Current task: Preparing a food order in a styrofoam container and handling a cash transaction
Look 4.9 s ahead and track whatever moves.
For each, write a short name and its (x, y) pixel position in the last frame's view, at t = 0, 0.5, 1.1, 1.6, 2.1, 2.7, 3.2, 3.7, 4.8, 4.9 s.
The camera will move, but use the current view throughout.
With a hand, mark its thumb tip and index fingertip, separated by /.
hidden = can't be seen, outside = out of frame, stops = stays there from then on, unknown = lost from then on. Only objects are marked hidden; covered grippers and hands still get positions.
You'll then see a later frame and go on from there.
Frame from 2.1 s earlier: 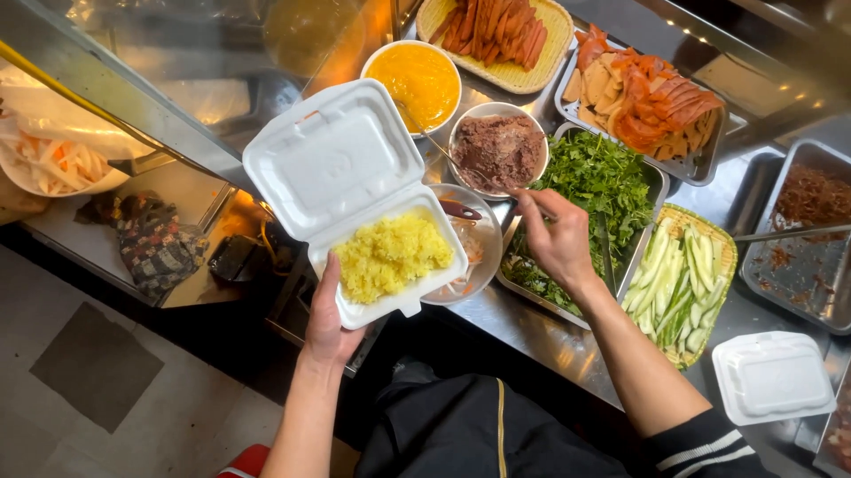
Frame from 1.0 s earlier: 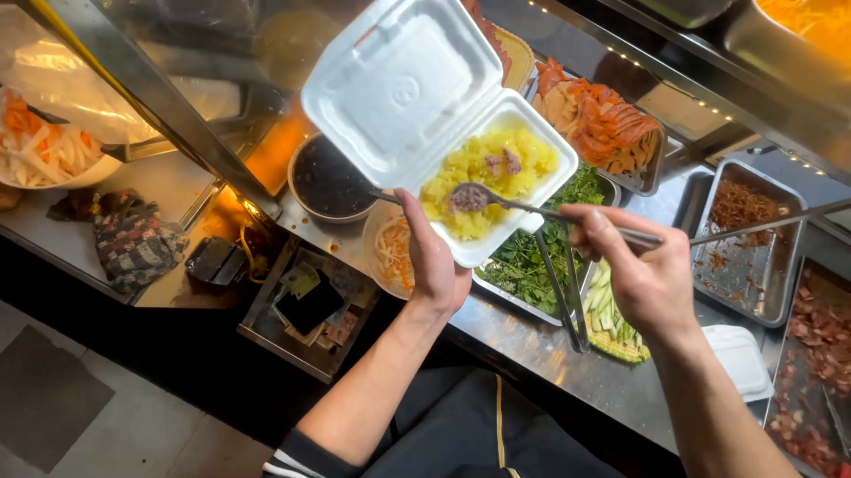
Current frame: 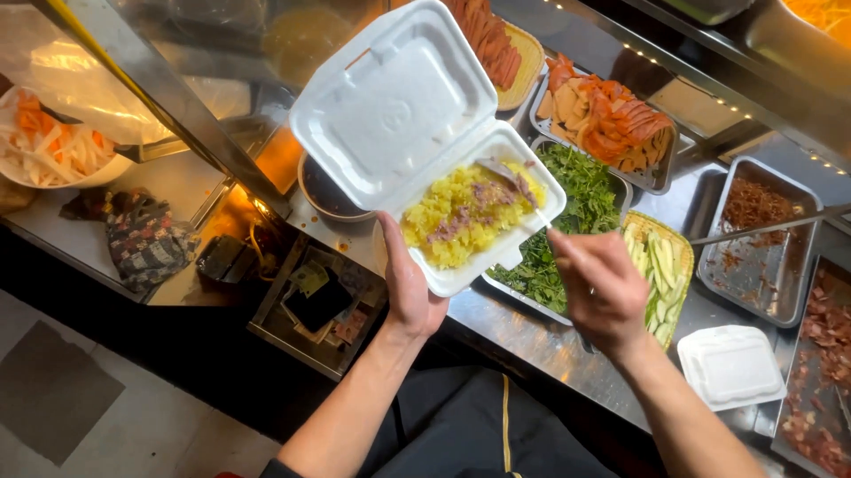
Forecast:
open styrofoam container with yellow rice: (432, 157) (425, 166) (421, 162) (408, 156) (355, 186) (614, 292) (735, 329) (667, 341) (731, 369) (737, 372)
closed styrofoam container: (730, 366) (730, 366) (730, 366) (730, 366) (730, 366) (762, 376) outside (791, 381) (684, 223) (684, 223)
long metal spoon: (539, 212) (536, 202) (532, 185) (490, 230) (488, 195) hidden hidden hidden hidden hidden
red-handled scissors: (843, 409) (843, 409) (843, 409) (843, 409) (843, 409) (843, 409) (843, 409) (843, 409) outside outside
left hand: (374, 212)/(418, 180) (367, 217)/(417, 187) (362, 212)/(406, 182) (367, 217)/(413, 185) (296, 233)/(340, 200) (553, 274)/(587, 283) (696, 311)/(698, 318) (608, 354)/(622, 333) (684, 338)/(660, 362) (688, 342)/(671, 353)
right hand: (562, 255)/(553, 239) (590, 215)/(564, 197) (572, 213)/(554, 194) (536, 244)/(520, 234) (513, 202)/(503, 198) (756, 398)/(748, 409) (813, 434)/(819, 431) (761, 366)/(756, 347) outside/(850, 458) outside/(850, 462)

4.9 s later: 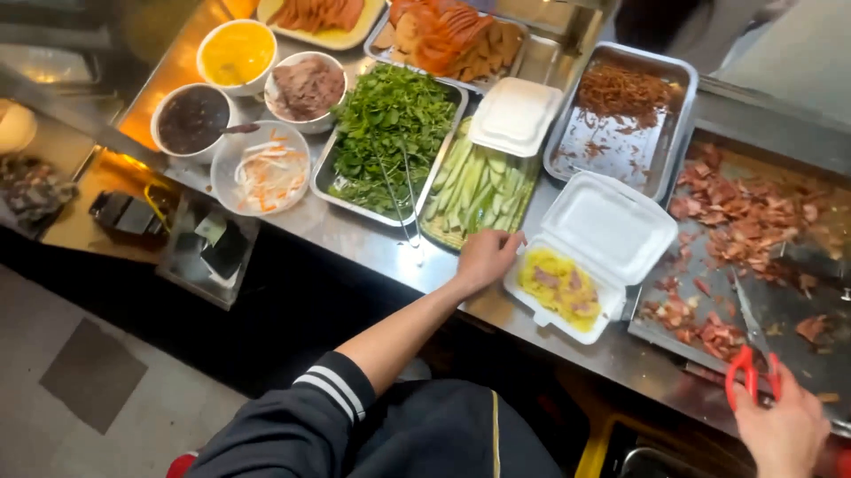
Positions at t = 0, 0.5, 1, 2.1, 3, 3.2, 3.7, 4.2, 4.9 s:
open styrofoam container with yellow rice: (585, 259) (585, 259) (585, 259) (585, 259) (609, 235) (616, 242) (624, 264) (600, 272) (586, 267)
red-handled scissors: (754, 348) (708, 374) (553, 338) (567, 378) (688, 325) stops
red squeeze bottle: outside outside outside outside outside outside outside (651, 388) (707, 465)
cucumber strip: hidden hidden (464, 199) (563, 279) (594, 273) (600, 282) (600, 297) (577, 298) (564, 296)
left hand: (522, 233)/(520, 251) (467, 226)/(463, 231) (456, 209)/(450, 203) (535, 276)/(532, 262) (554, 232)/(574, 242) (573, 236)/(596, 252) (557, 250)/(589, 265) (520, 258)/(540, 261) (508, 249)/(547, 269)
right hand: (737, 387)/(777, 362) (679, 385)/(722, 386) (544, 356)/(537, 338) (557, 388)/(544, 385) (804, 415)/(803, 415) outside outside (623, 387)/(707, 384) (681, 459)/outside

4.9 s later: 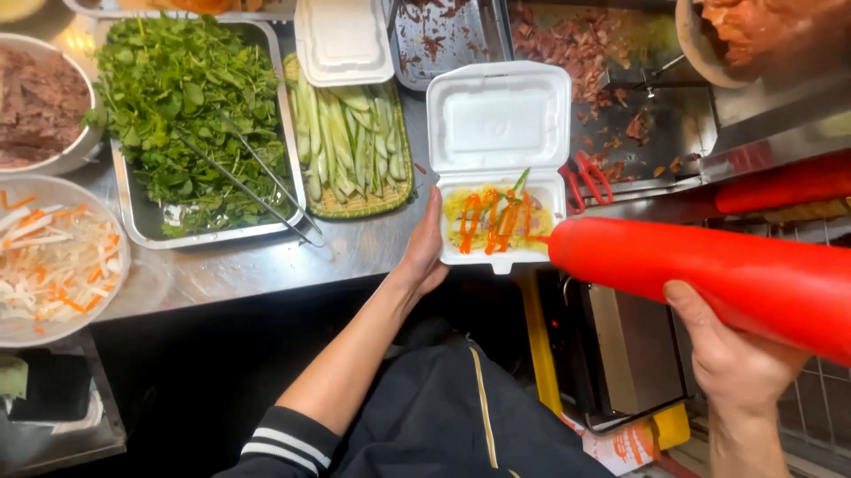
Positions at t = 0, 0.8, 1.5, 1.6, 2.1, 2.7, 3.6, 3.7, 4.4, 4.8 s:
open styrofoam container with yellow rice: (500, 169) (554, 141) (155, 229) outside outside outside outside outside outside outside
red squeeze bottle: (711, 276) (717, 201) (686, 208) stops
metal tongs: (263, 186) (263, 186) (263, 186) (263, 186) (299, 125) (342, 13) outside outside outside outside
cucumber strip: (505, 206) (565, 171) (220, 223) (80, 282) outside (3, 159) outside outside outside outside
left hand: (436, 190)/(472, 188) (524, 151)/(542, 158) (160, 341)/(163, 246) outside/(2, 318) outside outside outside outside outside outside
right hand: (681, 282)/(758, 258) (720, 207)/(649, 212) (441, 211)/(428, 183) (347, 227)/(351, 183) (330, 173)/(335, 143) (348, 41)/(354, 23) outside outside outside outside

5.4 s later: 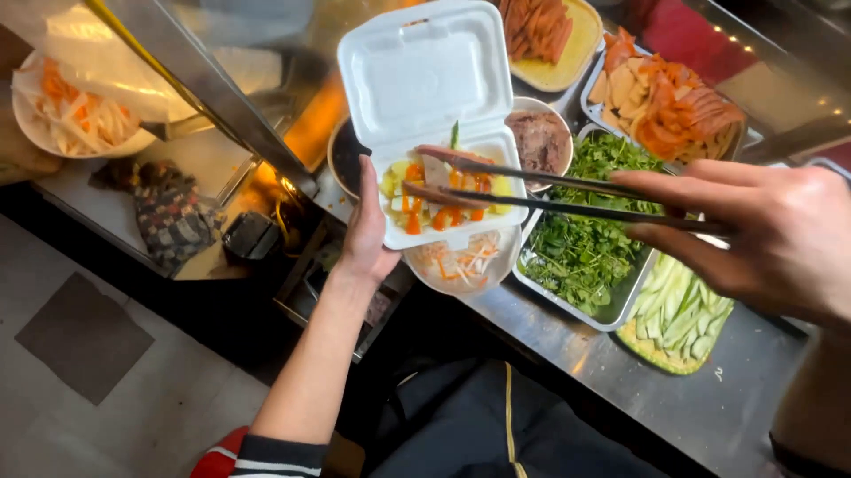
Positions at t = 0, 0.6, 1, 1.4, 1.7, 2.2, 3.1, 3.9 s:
open styrofoam container with yellow rice: (435, 133) (356, 300) (366, 281) (387, 249) (400, 255) (564, 320) (790, 397) (792, 349)
metal tongs: (572, 197) (544, 276) (557, 293) (542, 346) (554, 355) (718, 457) outside outside
cucumber strip: (455, 135) (376, 301) (384, 279) (405, 252) (420, 256) (579, 330) (806, 409) (807, 366)
pale pork roll slice: (435, 175) (370, 346) (378, 317) (400, 287) hidden hidden hidden (766, 377)
reddish sausage strip: (452, 157) (384, 325) (393, 300) (397, 269) (407, 274) (557, 338) (781, 436) (782, 399)
reddish sausage strip: (441, 197) (386, 362) (391, 333) (405, 303) (408, 312) (532, 371) (775, 450) (772, 407)
bunch of pickled radish and carrot shreds: hidden (480, 275) (473, 279) (414, 316) (434, 292) (550, 360) (771, 427) (786, 389)
left hand: (365, 159)/(415, 139) (295, 366)/(346, 310) (310, 331)/(356, 288) (327, 294)/(378, 259) (338, 295)/(400, 265) (492, 315)/(535, 303) (774, 446)/(744, 400) (782, 392)/(749, 354)
right hand: (630, 234)/(615, 172) (563, 286)/(552, 268) (575, 318)/(573, 292) (580, 398)/(568, 341) (585, 420)/(592, 354) outside/(748, 446) outside outside/(850, 456)

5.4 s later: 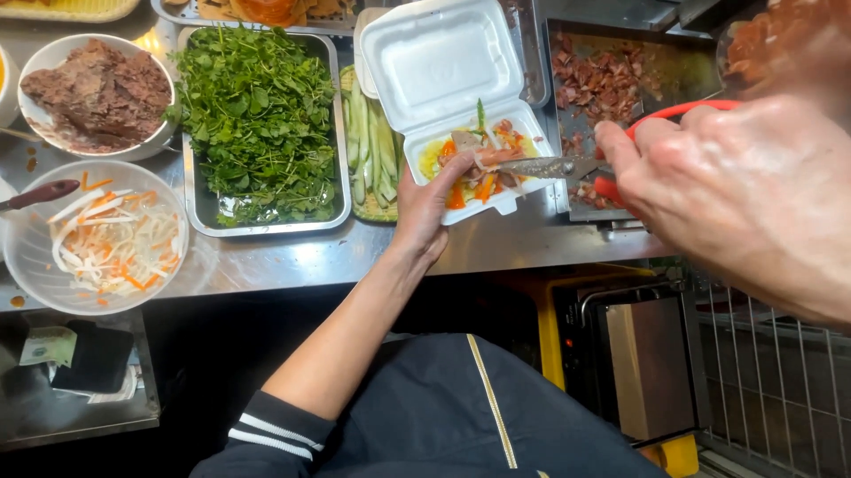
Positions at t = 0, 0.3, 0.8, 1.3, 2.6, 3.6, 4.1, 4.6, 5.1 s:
open styrofoam container with yellow rice: (459, 117) (453, 117) (469, 117) (478, 107) (107, 118) outside outside outside outside
red-handled scissors: (605, 162) (603, 156) (571, 166) (652, 178) (596, 186) stops
metal tongs: hidden (628, 162) hidden hidden (388, 85) hidden outside outside outside
cucumber strip: (480, 116) (477, 119) (494, 113) (497, 111) (136, 108) outside outside outside outside
bunch of pickled radish and carrot shreds: hidden hidden hidden (488, 158) (176, 176) outside outside hidden hidden
left hand: (472, 157)/(448, 137) (472, 162)/(455, 141) (481, 162)/(457, 137) (466, 176)/(462, 167) (90, 176)/(139, 170) outside outside outside outside
right hand: (648, 172)/(633, 137) (612, 177)/(637, 118) (632, 165)/(581, 135) (636, 185)/(660, 180) (461, 122)/(444, 90) unknown

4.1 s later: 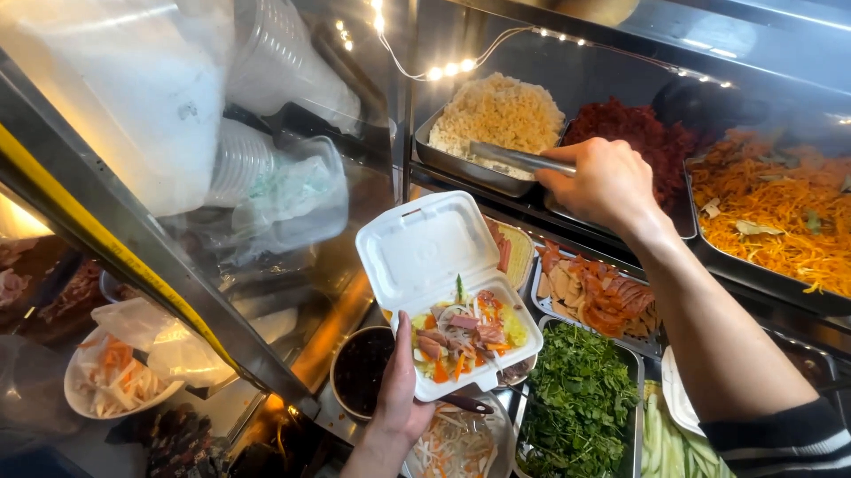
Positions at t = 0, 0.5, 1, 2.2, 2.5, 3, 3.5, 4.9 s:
open styrofoam container with yellow rice: (445, 292) (473, 305) (471, 311) (452, 300) (461, 302) (468, 299) (553, 355) outside
metal tongs: (525, 159) (581, 344) (637, 380) (512, 128) (548, 133) (611, 239) outside outside
cucumber strip: (459, 289) (488, 303) (486, 310) (464, 298) (472, 300) (480, 300) (570, 364) hidden
pinch of pale meat floss: (472, 149) (467, 338) (482, 358) (451, 345) (461, 345) (471, 342) hidden hidden
pinch of pale meat floss: hidden hidden hidden (450, 107) (488, 106) (510, 193) (559, 395) outside
left hand: (405, 315)/(442, 309) (427, 322)/(469, 310) (466, 359)/(467, 344) (426, 332)/(448, 323) (437, 332)/(449, 329) (444, 327)/(463, 315) (545, 409)/(543, 378) outside
right hand: (541, 171)/(544, 153) (622, 382)/(598, 325) (681, 421)/(665, 368) (525, 140)/(536, 122) (563, 150)/(570, 133) (646, 268)/(645, 239) outside outside

